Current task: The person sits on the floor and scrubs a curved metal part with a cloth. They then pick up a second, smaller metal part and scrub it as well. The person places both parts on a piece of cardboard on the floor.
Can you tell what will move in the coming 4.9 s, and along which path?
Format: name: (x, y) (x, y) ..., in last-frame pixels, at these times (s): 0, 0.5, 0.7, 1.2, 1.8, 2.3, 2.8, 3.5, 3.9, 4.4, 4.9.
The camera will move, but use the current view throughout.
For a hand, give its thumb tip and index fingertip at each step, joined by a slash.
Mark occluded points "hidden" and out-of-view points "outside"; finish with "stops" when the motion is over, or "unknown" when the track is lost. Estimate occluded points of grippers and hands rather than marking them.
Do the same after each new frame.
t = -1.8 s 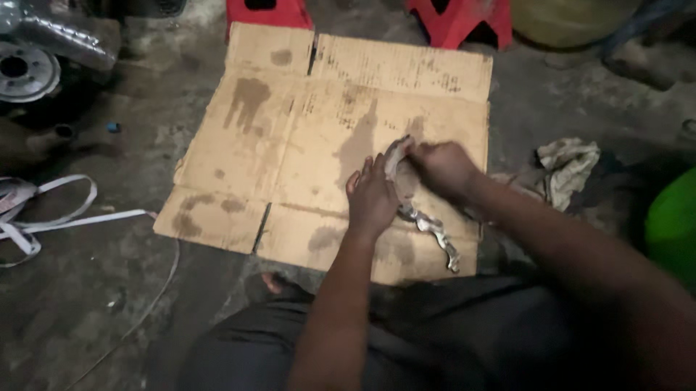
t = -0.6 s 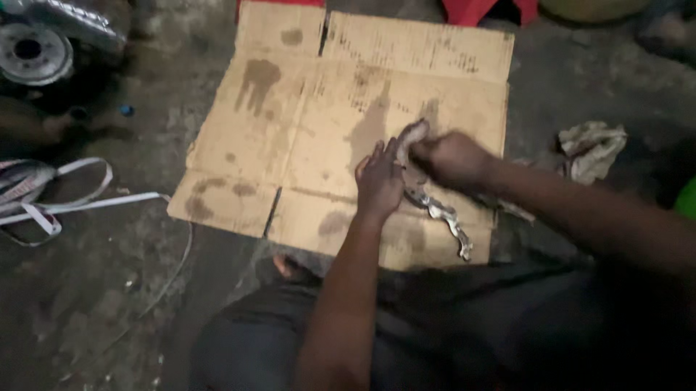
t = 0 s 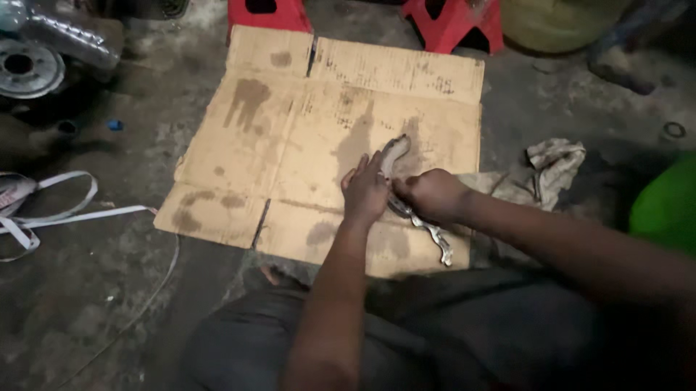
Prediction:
curved metal brake shoe with lever: (393, 198) (456, 228) (456, 228) (456, 228) (456, 228) (456, 228) (456, 228) (409, 205) (415, 205) (399, 197) (388, 192)
small reddish sandpaper piece: (389, 182) (446, 187) (425, 158) (430, 194) (437, 205) (436, 204) (439, 200) (429, 191) (419, 195) (409, 159) (402, 154)
left hand: (383, 178)/(379, 152) (445, 184)/(443, 177) (416, 168)/(412, 173) (423, 195)/(416, 195) (431, 201)/(427, 201) (430, 200)/(429, 201) (428, 197)/(431, 195) (388, 179)/(385, 171) (407, 217)/(390, 188) (400, 204)/(387, 196) (399, 200)/(385, 190)
right hand: (408, 199)/(397, 188) (454, 196)/(447, 177) (504, 230)/(480, 176) (530, 194)/(498, 186) (488, 189)/(478, 194) (464, 203)/(485, 185) (475, 180)/(489, 182) (448, 200)/(452, 189) (427, 197)/(435, 188) (411, 163)/(417, 156) (409, 162)/(403, 154)

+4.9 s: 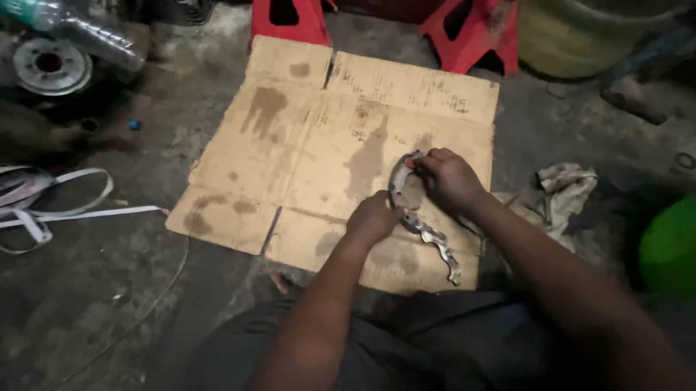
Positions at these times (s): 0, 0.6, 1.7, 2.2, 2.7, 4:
curved metal brake shoe with lever: (400, 203) (398, 194) (413, 200) (413, 195) (414, 201) (404, 201)
small reddish sandpaper piece: (411, 163) (418, 154) (416, 147) hidden hidden (422, 150)
left hand: (404, 209)/(390, 198) (405, 207)/(388, 164) (414, 204)/(400, 154) (414, 204)/(400, 152) (413, 205)/(401, 158) (419, 152)/(406, 148)
right hand: (418, 172)/(412, 163) (419, 169)/(415, 151) (423, 164)/(417, 152) (422, 174)/(416, 153) (423, 171)/(416, 151) (431, 146)/(425, 153)

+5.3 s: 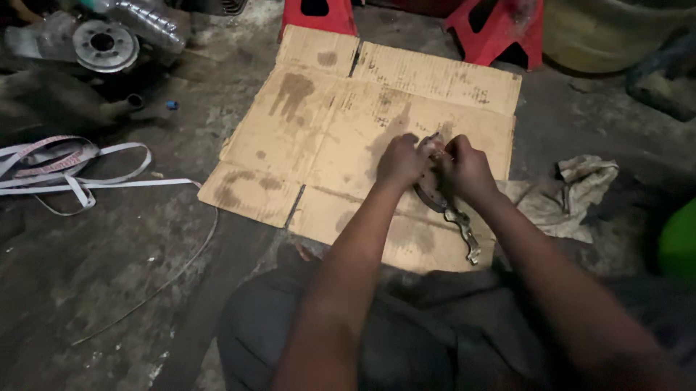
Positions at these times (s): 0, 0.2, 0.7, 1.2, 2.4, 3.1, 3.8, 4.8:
curved metal brake shoe with lever: (427, 193) (432, 193) (426, 167) (417, 169) (415, 162) (415, 172) (415, 165) (428, 171)
small reddish sandpaper piece: (437, 154) (427, 158) (424, 148) (420, 153) hidden (414, 162) hidden (457, 125)
left hand: (424, 151)/(415, 143) (420, 167)/(419, 157) (430, 178)/(411, 163) (412, 174)/(400, 161) (415, 172)/(407, 162) (414, 176)/(409, 167) (420, 161)/(407, 151) (454, 123)/(452, 122)
right hand: (439, 155)/(448, 148) (432, 163)/(428, 153) (429, 161)/(425, 148) (429, 162)/(423, 149) (440, 163)/(427, 149) (431, 167)/(418, 158) (427, 173)/(415, 161) (462, 131)/(456, 131)

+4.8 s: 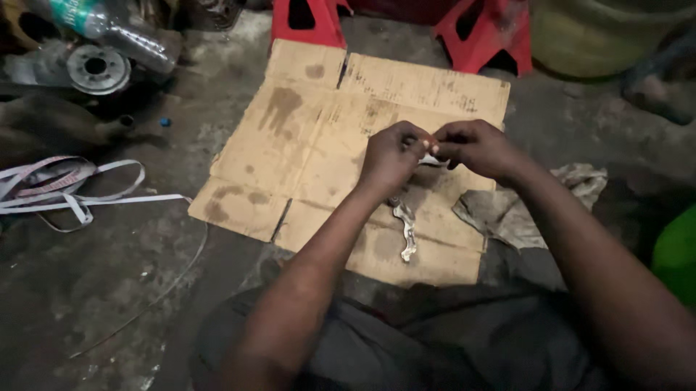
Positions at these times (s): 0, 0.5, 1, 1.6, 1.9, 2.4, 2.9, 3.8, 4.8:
curved metal brake shoe with lever: (396, 195) (396, 195) (396, 195) (396, 195) (393, 182) stops
small reddish sandpaper piece: (431, 143) (419, 135) (419, 142) (416, 145) (434, 150) (391, 179) (405, 173) (405, 182) hidden
left hand: (426, 142)/(425, 141) (414, 133)/(409, 132) (414, 138)/(413, 135) (409, 140)/(410, 137) (402, 173)/(392, 158) (397, 183)/(392, 184) (391, 191)/(392, 194) (397, 187)/(396, 187) (401, 172)/(396, 186)
right hand: (436, 150)/(431, 149) (424, 144)/(426, 146) (424, 148)/(427, 148) (428, 149)/(417, 153) (441, 157)/(443, 160) (407, 196)/(393, 182) (407, 193)/(398, 175) (420, 195)/(410, 179) (414, 190)/(406, 179)

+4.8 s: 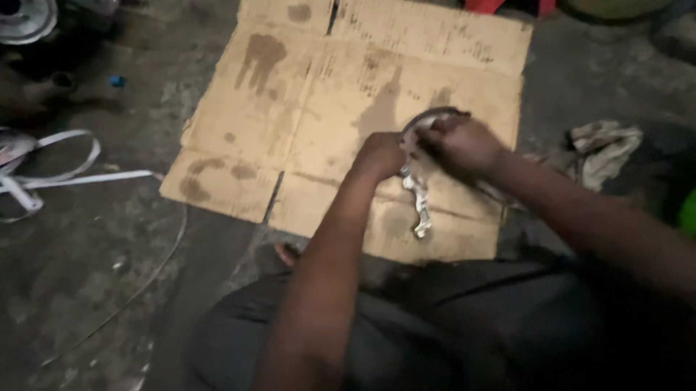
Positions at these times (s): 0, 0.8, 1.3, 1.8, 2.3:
left hand: (415, 132)/(408, 148) (414, 147)/(407, 151) (409, 157)/(410, 153) (409, 153)/(409, 145) (417, 138)/(414, 138)
right hand: (432, 152)/(422, 140) (428, 161)/(426, 139) (429, 173)/(425, 153) (434, 153)/(428, 144) (427, 160)/(418, 140)

